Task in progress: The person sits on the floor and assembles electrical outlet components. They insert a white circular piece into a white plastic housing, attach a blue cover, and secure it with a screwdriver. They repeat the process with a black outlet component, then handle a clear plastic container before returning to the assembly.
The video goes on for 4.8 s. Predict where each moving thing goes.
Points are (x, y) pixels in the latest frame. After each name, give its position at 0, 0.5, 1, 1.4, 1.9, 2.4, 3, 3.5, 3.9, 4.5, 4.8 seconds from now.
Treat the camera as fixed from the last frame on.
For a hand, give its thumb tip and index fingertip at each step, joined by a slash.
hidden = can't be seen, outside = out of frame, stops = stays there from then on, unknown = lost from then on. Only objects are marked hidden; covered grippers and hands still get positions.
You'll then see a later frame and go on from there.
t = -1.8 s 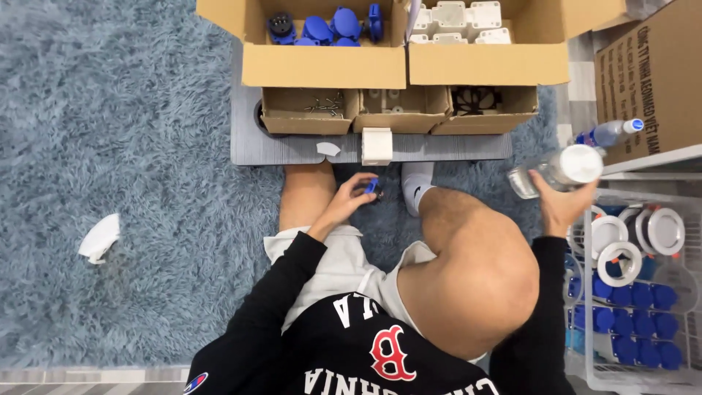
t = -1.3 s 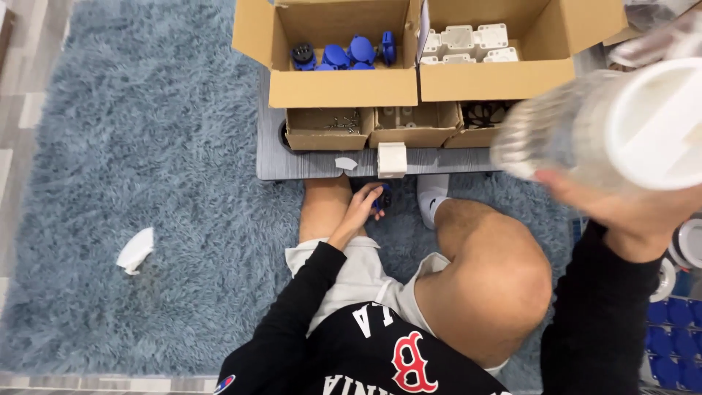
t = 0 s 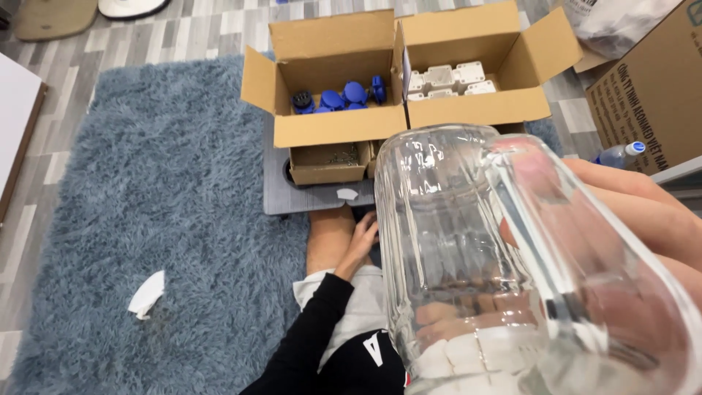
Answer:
clear glass mug with white lid: (494, 263) (516, 270) (545, 279) (577, 288) (627, 174) (562, 193) (544, 207) stops
blue and black flip-lid socket: hidden hidden hidden (381, 220) (376, 229) (379, 232) (382, 235) (382, 241) (393, 220) (389, 212) (396, 201)
orange-handled screwdriver: hidden hidden hidden hidden hidden (505, 283) (505, 283) (499, 281) (509, 272) (536, 248) (517, 258)
left hand: (381, 217)/(383, 212) (380, 214)/(381, 206) (381, 214)/(380, 205) (380, 216)/(382, 207) (375, 227)/(376, 218) (382, 241)/(373, 221) (381, 242)/(380, 222) (371, 235)/(380, 224) (401, 240)/(390, 208) (413, 229)/(404, 194) (415, 219)/(402, 185)

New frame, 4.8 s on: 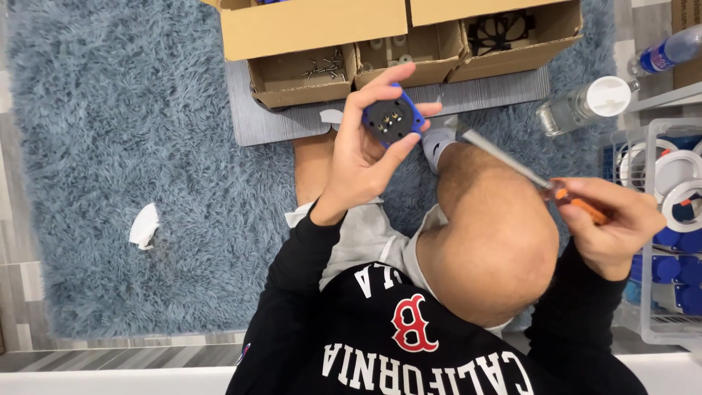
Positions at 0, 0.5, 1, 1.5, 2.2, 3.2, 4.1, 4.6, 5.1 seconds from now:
blue and black flip-lid socket: (392, 118) (407, 143) (412, 130) (396, 121) (405, 123) (398, 115) (392, 99) (364, 91) (374, 100)
orange-handled screwdriver: (548, 188) (541, 190) (543, 177) (540, 175) (534, 171) (539, 168) (515, 159) (561, 94) (384, 152)
left hand: (417, 142)/(400, 95) (440, 153)/(416, 119) (437, 142)/(433, 113) (429, 130)/(416, 98) (435, 131)/(422, 103) (434, 114)/(417, 88) (420, 116)/(410, 77) (385, 112)/(362, 63) (337, 76)/(390, 63)
right hand: (561, 201)/(580, 181) (552, 206)/(573, 187) (551, 187)/(565, 177) (545, 186)/(565, 177) (543, 191)/(547, 175) (546, 178)/(564, 173) (532, 154)/(545, 144) (543, 62)/(554, 40) (384, 128)/(370, 49)

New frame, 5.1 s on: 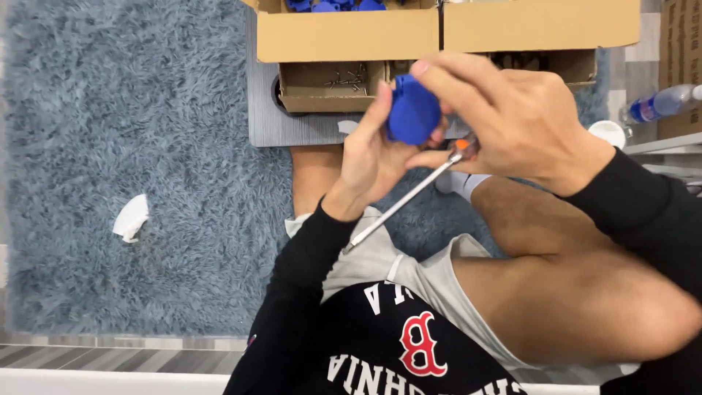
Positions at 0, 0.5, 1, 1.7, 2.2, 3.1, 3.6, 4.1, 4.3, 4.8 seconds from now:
blue and black flip-lid socket: (412, 111) (418, 122) (427, 136) (428, 126) (428, 108) (414, 117) (424, 115) (418, 110) (422, 113) (431, 131)
orange-handled screwdriver: (450, 161) (449, 152) (537, 52) (484, 160) (494, 159) (537, 79) (508, 120) (483, 141) (491, 136) (564, 35)
left hand: (379, 82)/(430, 78) (379, 94)/(424, 76) (397, 100)/(462, 109) (401, 128)/(431, 81) (414, 130)/(430, 59) (378, 80)/(438, 70) (385, 91)/(433, 63) (390, 105)/(419, 59) (388, 102)/(423, 61) (402, 103)/(454, 95)
right hand: (418, 139)/(422, 61) (411, 140)/(411, 79) (481, 55)/(474, 87) (434, 165)/(426, 76) (434, 172)/(440, 57) (468, 93)/(453, 68) (437, 157)/(431, 66) (422, 153)/(421, 63) (428, 158)/(425, 63) (507, 62)/(469, 61)

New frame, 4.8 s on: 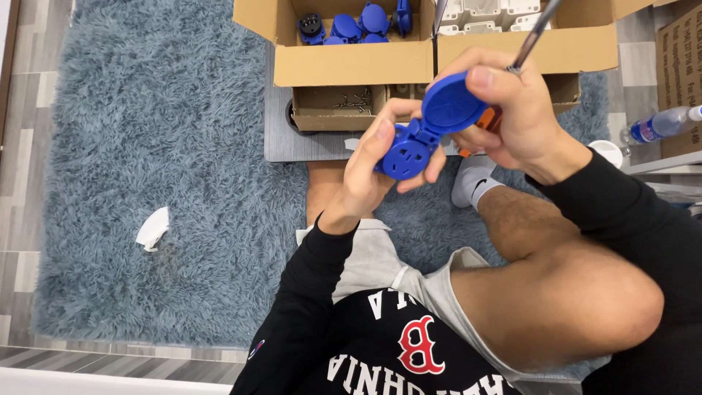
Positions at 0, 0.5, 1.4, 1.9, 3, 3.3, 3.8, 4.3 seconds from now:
blue and black flip-lid socket: (414, 145) (407, 131) (401, 121) (399, 115) (391, 116) (400, 118) (399, 128) (404, 119)
orange-handled screwdriver: (513, 68) (478, 143) (494, 116) (457, 123) (439, 151) (429, 155) (463, 142) (454, 135)
left hand: (388, 122)/(432, 116) (379, 127)/(404, 88) (428, 147)/(385, 90) (411, 138)/(407, 99) (365, 116)/(385, 74) (378, 118)/(390, 75) (365, 113)/(390, 79) (377, 110)/(406, 72)
right hand: (471, 89)/(442, 89) (418, 177)/(409, 91) (429, 128)/(422, 79) (416, 147)/(409, 76) (405, 154)/(405, 85) (402, 149)/(404, 91) (425, 142)/(414, 96) (422, 155)/(419, 95)

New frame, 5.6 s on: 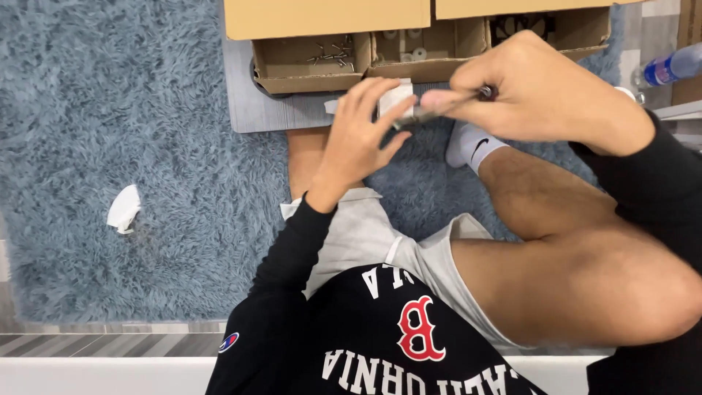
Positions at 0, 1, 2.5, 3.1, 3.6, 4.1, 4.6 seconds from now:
orange-handled screwdriver: (474, 95) (452, 96) (459, 93) (435, 116) (443, 109) (429, 101) (429, 123)
white plastic outlet housing: (396, 102) (381, 110) (370, 116) (370, 109) (370, 110) (380, 112) (369, 119)
left hand: (399, 135)/(409, 98) (389, 149)/(351, 79) (370, 167)/(334, 73) (349, 141)/(362, 70) (383, 156)/(358, 91) (389, 162)/(383, 123) (349, 135)/(356, 71)
right hand: (437, 115)/(463, 120) (416, 147)/(401, 61) (415, 122)/(395, 69) (407, 154)/(376, 62) (408, 143)/(386, 53) (406, 142)/(395, 75) (409, 144)/(373, 85)

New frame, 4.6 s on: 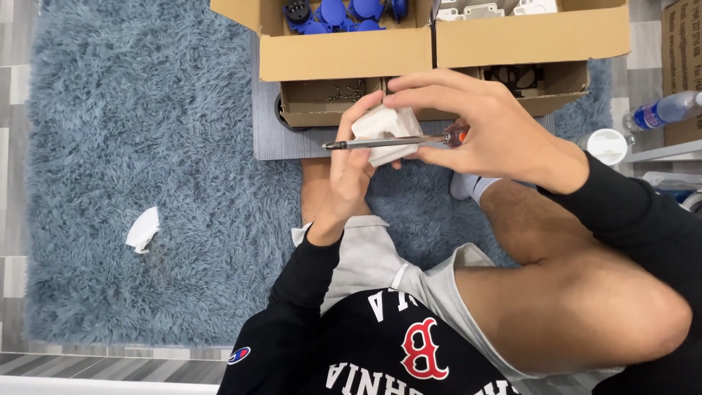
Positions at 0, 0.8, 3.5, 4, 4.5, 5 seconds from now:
orange-handled screwdriver: (439, 138) (444, 137) hidden (533, 247) (549, 261) (549, 261)
left hand: (367, 148)/(374, 95) (359, 148)/(370, 95) (427, 160)/(435, 145) (430, 159)/(439, 141) stops
right hand: (420, 157)/(392, 104) (422, 158)/(403, 83) (666, 50)/(664, 51) (521, 244)/(521, 243) (691, 292)/(697, 292) (643, 342)/(683, 343)

